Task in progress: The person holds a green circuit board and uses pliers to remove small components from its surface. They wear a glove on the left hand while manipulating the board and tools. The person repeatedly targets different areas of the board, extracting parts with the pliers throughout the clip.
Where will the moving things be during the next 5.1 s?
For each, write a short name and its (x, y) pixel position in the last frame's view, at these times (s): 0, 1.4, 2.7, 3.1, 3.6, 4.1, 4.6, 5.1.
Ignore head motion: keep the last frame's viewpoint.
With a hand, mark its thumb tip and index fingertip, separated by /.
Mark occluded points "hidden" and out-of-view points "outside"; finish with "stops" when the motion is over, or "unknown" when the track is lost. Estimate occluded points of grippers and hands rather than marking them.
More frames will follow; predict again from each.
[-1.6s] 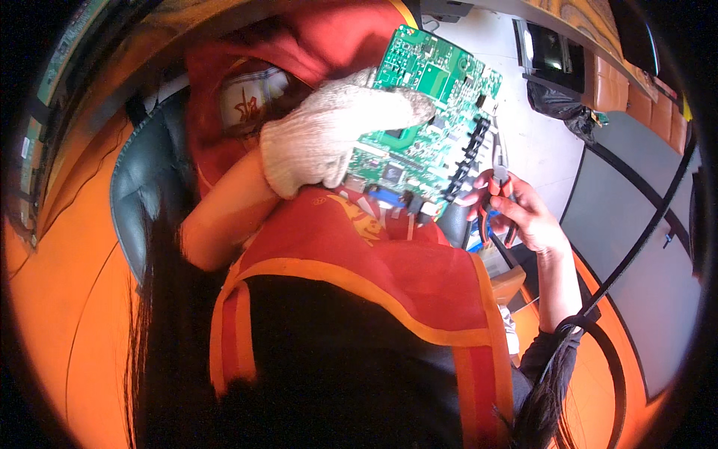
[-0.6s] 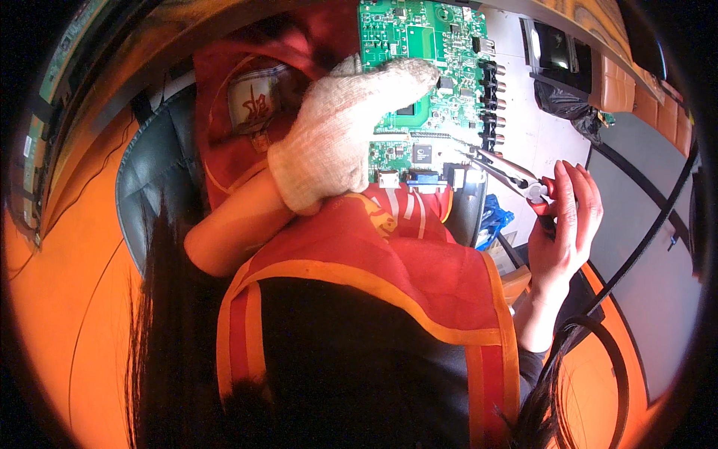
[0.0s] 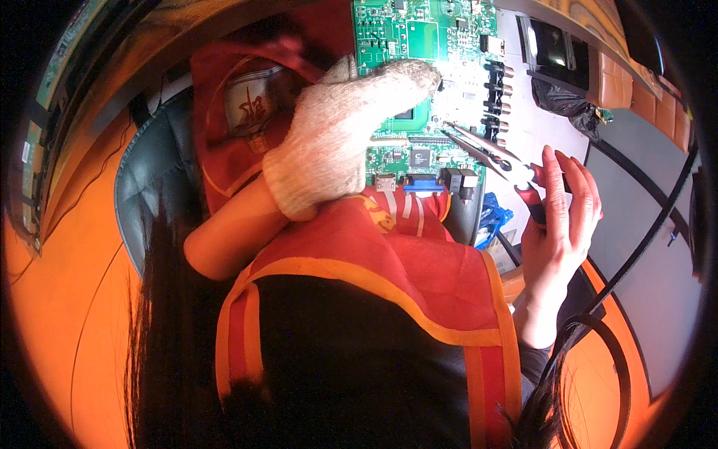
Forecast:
green circuit board: (427, 95) (437, 90) (434, 129) (472, 94) (444, 100) (404, 98) (381, 100) (374, 100)
red-handled needle-nose pliers: (521, 175) (576, 86) (551, 90) (560, 142) (530, 194) (510, 151) (510, 129) (494, 134)
left hand: (429, 73)/(441, 66) (436, 100)/(448, 77) (433, 113)/(442, 101) (418, 153)/(435, 138) (433, 137)/(446, 107) (386, 145)/(394, 108) (354, 125)/(367, 116) (343, 141)/(364, 115)
right hand: (546, 200)/(543, 149) (547, 94)/(550, 86) (507, 119)/(524, 104) (534, 131)/(540, 120) (494, 168)/(511, 172) (473, 142)/(481, 138) (494, 143)/(510, 104) (508, 141)/(497, 111)

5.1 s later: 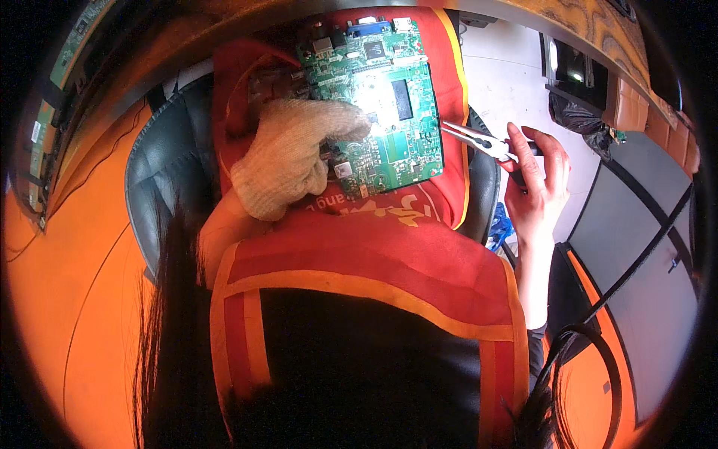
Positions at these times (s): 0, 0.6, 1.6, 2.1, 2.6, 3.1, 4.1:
green circuit board: (372, 103) (378, 104) (377, 106) (378, 104) (400, 111) (410, 116) (391, 110)
red-handled needle-nose pliers: (499, 149) (486, 135) (477, 149) (471, 159) (461, 182) (455, 187) (485, 205)
left hand: (337, 144)/(361, 119) (324, 151)/(357, 117) (331, 151)/(363, 124) (337, 150)/(367, 123) (361, 124)/(383, 126) (364, 146)/(393, 127) (344, 159)/(370, 146)
right hand: (514, 158)/(504, 125) (520, 144)/(494, 107) (499, 164)/(496, 126) (489, 179)/(491, 160) (461, 214)/(455, 199) (451, 214)/(452, 199) (487, 249)/(470, 220)

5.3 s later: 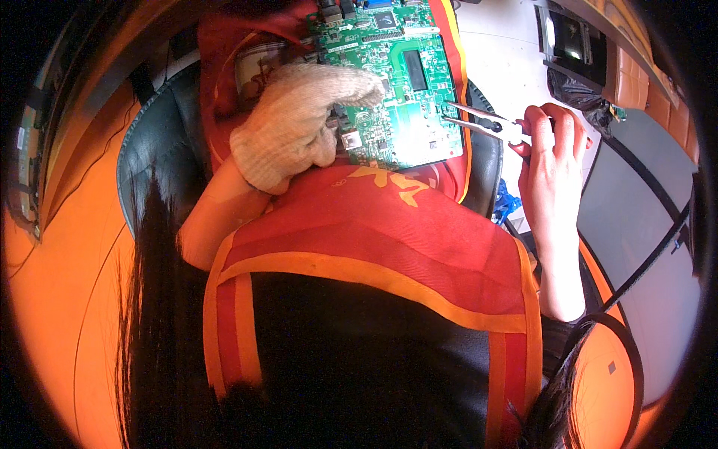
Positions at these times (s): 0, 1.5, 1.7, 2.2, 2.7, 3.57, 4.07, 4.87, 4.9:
green circuit board: (389, 81) (396, 88) (392, 85) (408, 92) (392, 78) (373, 64) (367, 62) (369, 58) (374, 59)
red-handled needle-nose pliers: (510, 131) (471, 136) (467, 138) (451, 186) (485, 190) (463, 134) (450, 127) (444, 154) (445, 157)
left hand: (344, 113)/(368, 91) (356, 116)/(379, 101) (358, 113)/(377, 95) (363, 132)/(393, 108) (348, 113)/(376, 81) (357, 107)/(379, 75) (348, 111)/(370, 75) (348, 109)/(373, 77) (353, 110)/(376, 80)
right hand: (524, 138)/(528, 107) (496, 135)/(492, 103) (500, 144)/(499, 119) (448, 215)/(449, 205) (476, 228)/(468, 205) (478, 156)/(483, 128) (473, 148)/(474, 114) (441, 195)/(438, 183) (442, 203)/(437, 190)

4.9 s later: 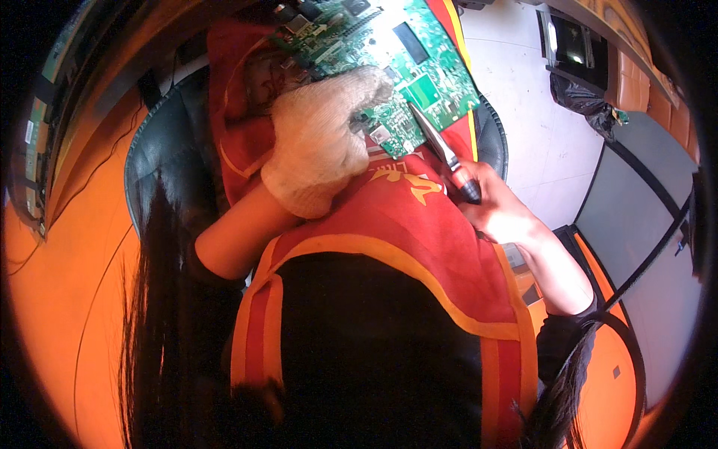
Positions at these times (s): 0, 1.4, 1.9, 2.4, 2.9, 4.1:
green circuit board: (384, 64) (410, 64) (466, 59) (522, 66) (495, 97) (466, 96)
red-handled needle-nose pliers: (452, 162) (515, 171) (538, 170) (545, 181) (560, 175) (547, 148)
left hand: (363, 114)/(386, 85) (381, 92)/(390, 61) (429, 101)/(453, 61) (544, 112)/(544, 120) (494, 100)/(498, 107) (454, 101)/(460, 94)
right hand: (450, 207)/(445, 194) (514, 234)/(484, 200) (527, 228)/(512, 190) (555, 192)/(547, 162) (543, 202)/(537, 175) (565, 173)/(569, 146)

